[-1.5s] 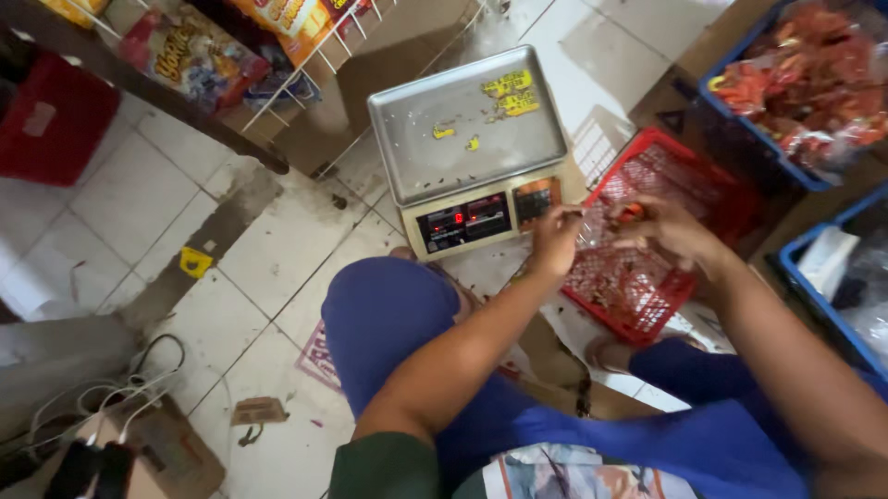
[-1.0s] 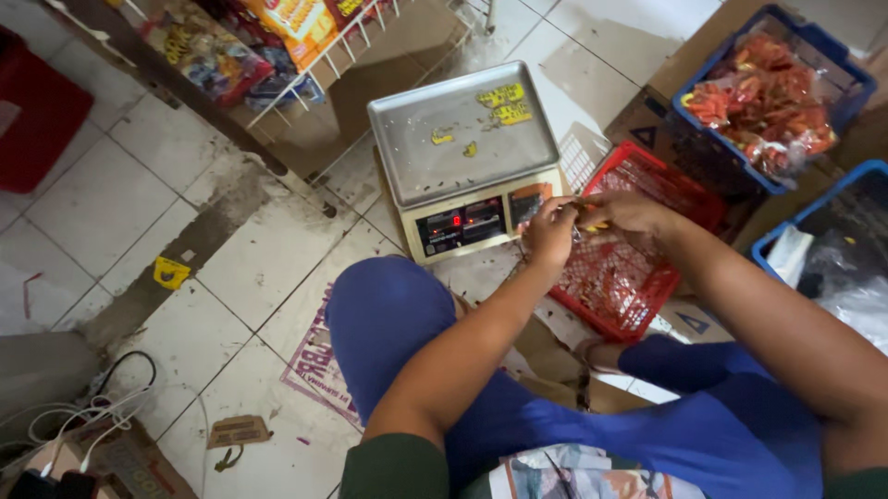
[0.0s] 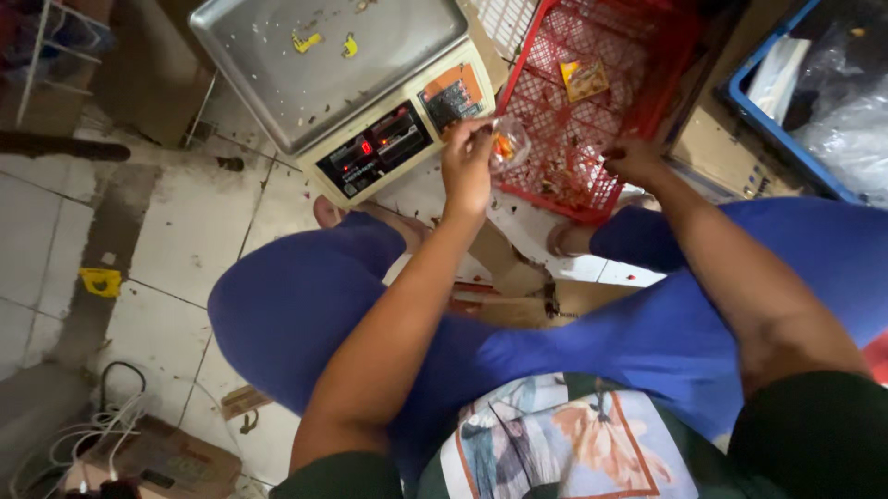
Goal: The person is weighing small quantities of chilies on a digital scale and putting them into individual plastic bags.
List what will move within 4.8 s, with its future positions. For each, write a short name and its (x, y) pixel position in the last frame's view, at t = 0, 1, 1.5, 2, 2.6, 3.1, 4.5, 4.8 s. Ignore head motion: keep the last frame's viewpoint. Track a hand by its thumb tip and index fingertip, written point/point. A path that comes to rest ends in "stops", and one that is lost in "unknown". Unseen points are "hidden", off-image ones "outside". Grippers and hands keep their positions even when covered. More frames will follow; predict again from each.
small clear bag of chilies: (506, 144) (500, 171) (495, 163) (494, 165) (504, 145) (486, 126) (341, 15) (341, 15)
left hand: (488, 131)/(493, 126) (486, 162)/(491, 158) (480, 151)/(487, 150) (477, 154)/(484, 147) (485, 134)/(484, 128) (469, 121)/(472, 106) (497, 215)/(492, 203) (493, 224)/(483, 207)
right hand: (602, 166)/(598, 156) (548, 181)/(546, 171) (566, 204)/(565, 195) (541, 203)/(542, 193) (544, 132)/(538, 122) (485, 155)/(472, 118) (546, 226)/(563, 216) (556, 235)/(547, 208)

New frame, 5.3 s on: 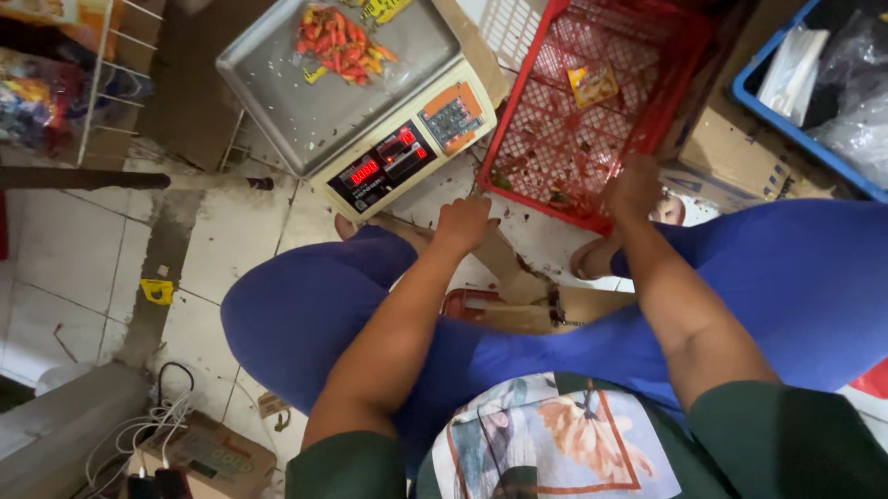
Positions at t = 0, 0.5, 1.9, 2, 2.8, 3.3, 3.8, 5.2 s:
red plastic crate: (594, 108) (585, 117) (597, 123) (599, 132) (589, 168) (580, 158) (594, 168) (608, 78)
left hand: (496, 225)/(484, 211) (495, 222)/(484, 209) (500, 156)/(481, 145) (512, 149)/(488, 129) (522, 143)/(497, 102) (500, 148)/(500, 149) (492, 174)/(488, 170) (497, 170)/(480, 137)
right hand: (619, 172)/(625, 160) (610, 186)/(618, 192) (672, 154)/(669, 167) (679, 159)/(680, 167) (671, 180)/(678, 193) (639, 197)/(655, 196) (677, 215)/(686, 215) (790, 94)/(839, 18)

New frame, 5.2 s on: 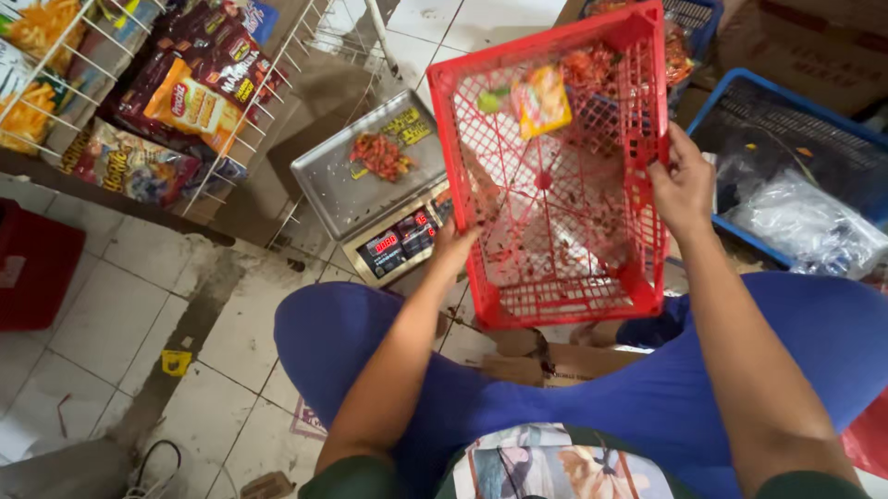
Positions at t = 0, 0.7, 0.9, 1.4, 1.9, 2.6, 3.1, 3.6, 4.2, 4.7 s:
red plastic crate: (552, 169) (570, 199) (574, 204) (581, 207) (582, 213) (580, 207) (580, 205) (580, 207) (570, 208) (571, 210)
handful of loose chilies: hidden hidden hidden (604, 143) (606, 140) (603, 170) (601, 193) (590, 217) hidden hidden
left hand: (480, 229)/(468, 210) (492, 241)/(496, 239) (495, 244)/(499, 245) (501, 242)/(501, 233) (501, 243)/(499, 233) (502, 245)/(494, 230) (503, 241)/(496, 229) (501, 241)/(498, 227) stops
right hand: (654, 163)/(664, 121) (592, 207)/(596, 192) (571, 190)/(580, 181) (589, 137)/(593, 134) (614, 132)/(608, 134) (603, 104)/(619, 99) (585, 200)/(586, 204) (578, 225)/(592, 225) (591, 245)/(607, 233) (592, 233)/(615, 218)

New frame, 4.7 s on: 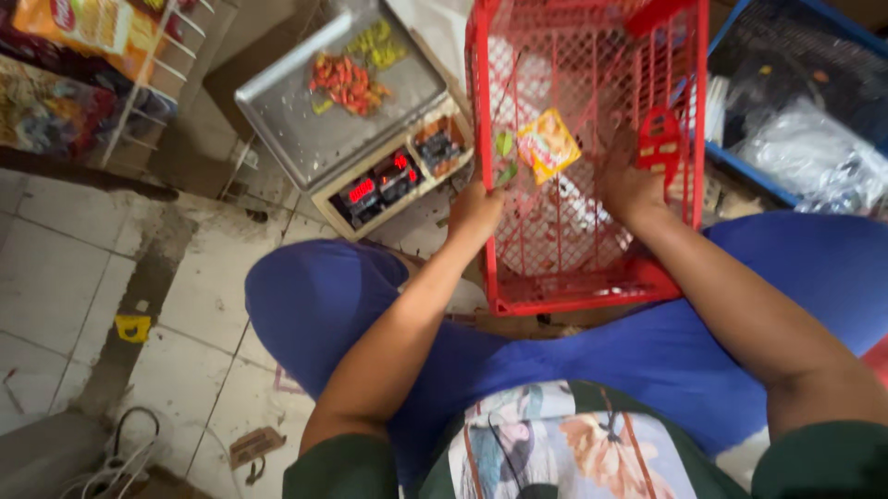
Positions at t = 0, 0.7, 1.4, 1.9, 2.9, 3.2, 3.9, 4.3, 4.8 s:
red plastic crate: (586, 146) (577, 165) (567, 166) (571, 169) (522, 123) (523, 129) (517, 114) (531, 149) (506, 131)
handful of loose chilies: hidden (600, 193) (604, 208) (606, 217) hidden hidden (586, 165) (751, 93) (798, 70)
left hand: (499, 188)/(493, 171) (494, 191)/(482, 171) (490, 194)/(486, 190) (489, 190)/(484, 201) (434, 168)/(423, 159) (440, 169)/(424, 151) (449, 159)/(440, 182) (453, 165)/(451, 162) (441, 163)/(438, 153)
right hand: (601, 169)/(628, 152) (586, 174)/(580, 190) (601, 264)/(604, 257) (583, 204)/(583, 224) (533, 257)/(539, 242) (539, 253)/(544, 248) (579, 140)/(571, 151) (744, 61)/(736, 77) (784, 66)/(792, 61)

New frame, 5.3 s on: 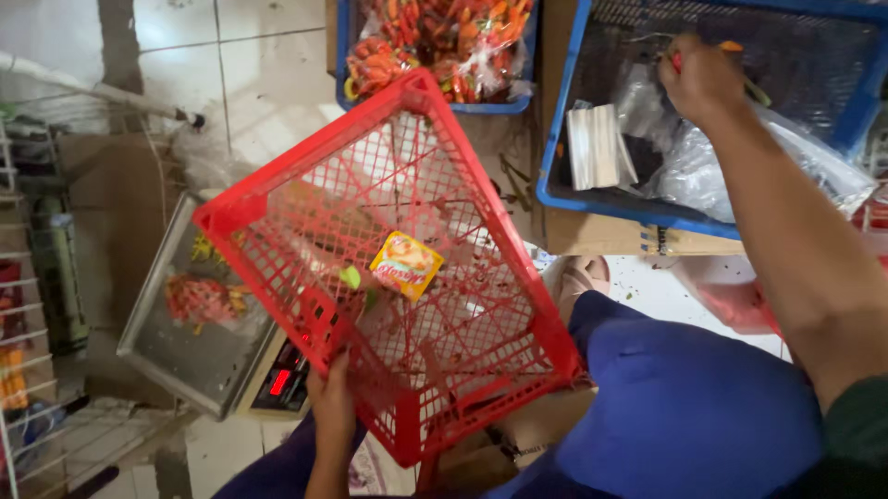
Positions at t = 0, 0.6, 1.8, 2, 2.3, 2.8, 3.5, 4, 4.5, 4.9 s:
red plastic crate: (391, 266) (388, 267) (371, 247) (370, 247) (377, 231) (376, 232) (393, 253) (437, 273) (468, 290) (483, 298)
blue basket of empty plastic bags: (708, 111) (708, 111) (708, 111) (708, 111) (708, 111) (708, 111) (693, 89) (624, 85) (487, 257) (491, 342)
handful of loose chilies: (676, 61) (770, 58) (793, 106) (867, 197) outside (833, 226) (719, 201) (826, 142) (653, 209) (621, 249)
left hand: (342, 357)/(343, 344) (340, 356)/(343, 341) (323, 344)/(330, 330) (318, 342)/(325, 329) (333, 337)/(333, 318) (370, 323)/(365, 302) (370, 343)/(372, 332) (375, 327)/(364, 301) (386, 323)/(390, 311) (382, 328)/(390, 310)
right hand: (662, 61)/(677, 58) (781, 27)/(769, 29) (809, 82)/(796, 104) outside/(878, 192) outside (683, 225)/(675, 247) (713, 171)/(707, 183) (775, 113)/(787, 135) (607, 207)/(625, 217) (576, 255)/(618, 249)

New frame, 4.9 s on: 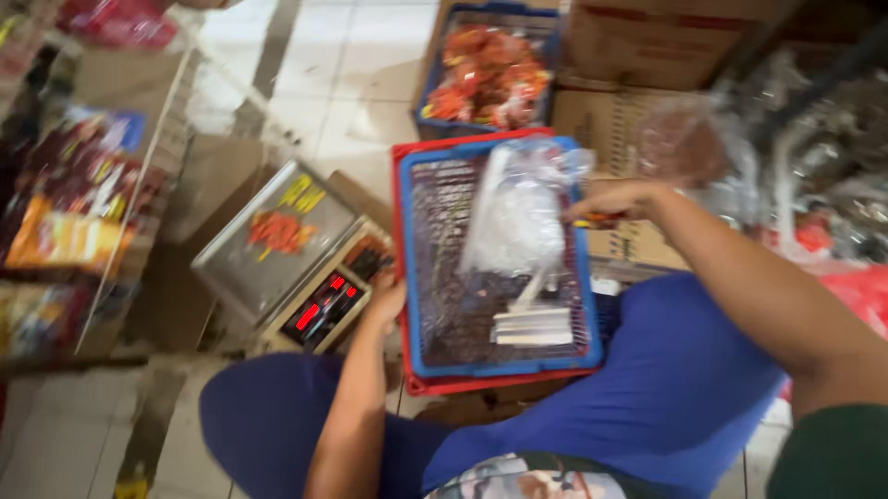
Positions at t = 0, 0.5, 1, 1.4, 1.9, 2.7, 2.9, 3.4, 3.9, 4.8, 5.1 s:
red plastic crate: (493, 263) (511, 243) (605, 179) (622, 180) (639, 154) stops
blue basket of empty plastic bags: (499, 256) (516, 238) (622, 167) (634, 169) (644, 152) stops
handful of loose chilies: (597, 220) (714, 162) (751, 205) hidden hidden (451, 237) (462, 230) hidden hidden (559, 235) (497, 239)
small empty clear plastic bag: hidden hidden hidden hidden hidden hidden hidden hidden hidden (517, 203) (455, 214)
left hand: (410, 274)/(416, 269) (430, 254)/(435, 249) (521, 140)/(521, 135) (559, 146)/(560, 145) (526, 225)/(523, 214) (337, 318)/(338, 313) (324, 294)/(319, 284) (386, 276)/(381, 263) (497, 270)/(502, 258) (498, 234)/(498, 238) (426, 235)/(432, 233)
right hand: (566, 222)/(595, 222) (703, 123)/(689, 136) (756, 159)/(745, 184) (754, 223)/(762, 241) (677, 209)/(678, 221) (430, 216)/(427, 225) (447, 221)/(446, 228) (484, 220)/(485, 225) (673, 208)/(667, 196) (530, 220)/(533, 225) (468, 235)/(472, 238)

